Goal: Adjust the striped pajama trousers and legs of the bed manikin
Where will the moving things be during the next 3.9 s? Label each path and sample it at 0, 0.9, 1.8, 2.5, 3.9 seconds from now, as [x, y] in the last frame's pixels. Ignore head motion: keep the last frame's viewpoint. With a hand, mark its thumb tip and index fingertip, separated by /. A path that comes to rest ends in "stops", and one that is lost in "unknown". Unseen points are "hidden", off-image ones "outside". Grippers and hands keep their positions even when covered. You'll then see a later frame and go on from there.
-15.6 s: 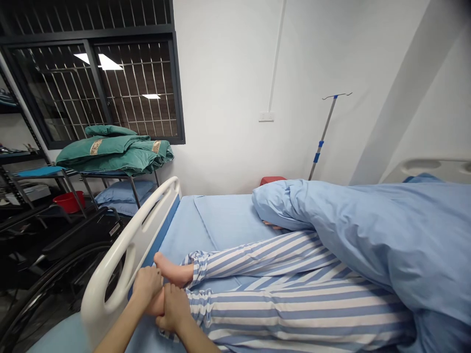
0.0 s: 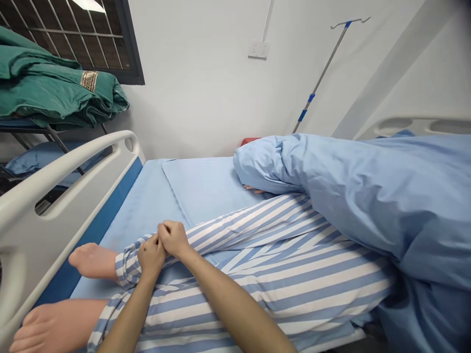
blue and white striped pajama trousers: [254, 273] [253, 266] [264, 262] [270, 262] [271, 254]
left hand: [161, 236]/[164, 243] [173, 222]/[175, 230] [196, 208]/[197, 219] [216, 204]/[217, 213] [247, 199]/[248, 208]
right hand: [160, 225]/[164, 237] [172, 217]/[174, 229] [202, 208]/[206, 220] [222, 199]/[223, 211] [251, 191]/[255, 201]

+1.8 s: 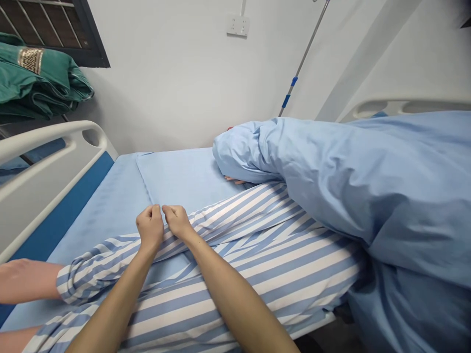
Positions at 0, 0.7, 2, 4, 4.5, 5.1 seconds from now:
blue and white striped pajama trousers: [232, 260] [240, 259] [241, 249] [260, 243] [235, 253] [218, 256]
left hand: [158, 207]/[158, 220] [182, 200]/[184, 211] [218, 192]/[220, 202] [263, 175]/[265, 181] [216, 184]/[218, 197] [123, 232]/[126, 243]
right hand: [165, 206]/[170, 220] [189, 195]/[190, 208] [222, 184]/[226, 194] [275, 165]/[265, 173] [262, 172]/[256, 180] [251, 179]/[251, 184]

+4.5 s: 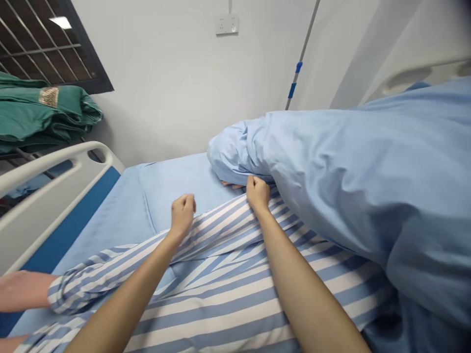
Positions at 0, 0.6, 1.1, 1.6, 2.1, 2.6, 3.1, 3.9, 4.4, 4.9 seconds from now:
blue and white striped pajama trousers: [221, 270] [198, 272] [181, 279] [177, 281] [197, 276] [201, 272] [210, 267] [231, 268] [223, 268] [212, 271]
left hand: [192, 196]/[194, 209] [108, 246]/[112, 257] [93, 248]/[106, 254] [102, 235]/[106, 249] [139, 220]/[138, 233] [168, 210]/[167, 222] [190, 205]/[192, 218] [233, 190]/[233, 201] [143, 224]/[140, 238] [102, 252]/[106, 263]
right hand: [250, 177]/[246, 186] [239, 185]/[241, 190] [88, 244]/[93, 259] [107, 231]/[115, 246] [141, 214]/[145, 231] [169, 206]/[174, 220] [194, 196]/[198, 211] [242, 179]/[236, 189] [235, 186]/[233, 192] [163, 215]/[163, 229]

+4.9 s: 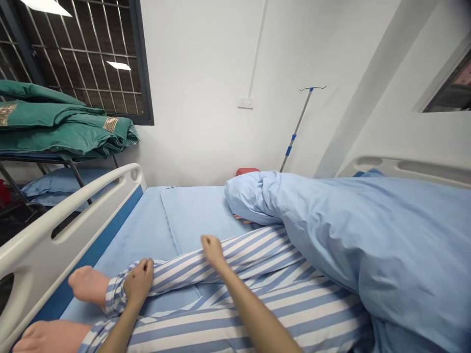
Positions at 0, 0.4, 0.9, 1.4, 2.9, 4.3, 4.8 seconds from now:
blue and white striped pajama trousers: [239, 292] [232, 288] [235, 284] [240, 282] [257, 279] [226, 318] [229, 311]
left hand: [150, 261]/[150, 272] [152, 249]/[154, 260] [166, 243]/[168, 255] [188, 239]/[189, 249] [256, 231]/[253, 239] [143, 314]/[143, 322] [135, 317]/[142, 306]
right hand: [204, 236]/[202, 248] [159, 249]/[159, 264] [172, 241]/[175, 255] [193, 236]/[195, 249] [262, 221]/[260, 232] outside [136, 313]/[134, 334]

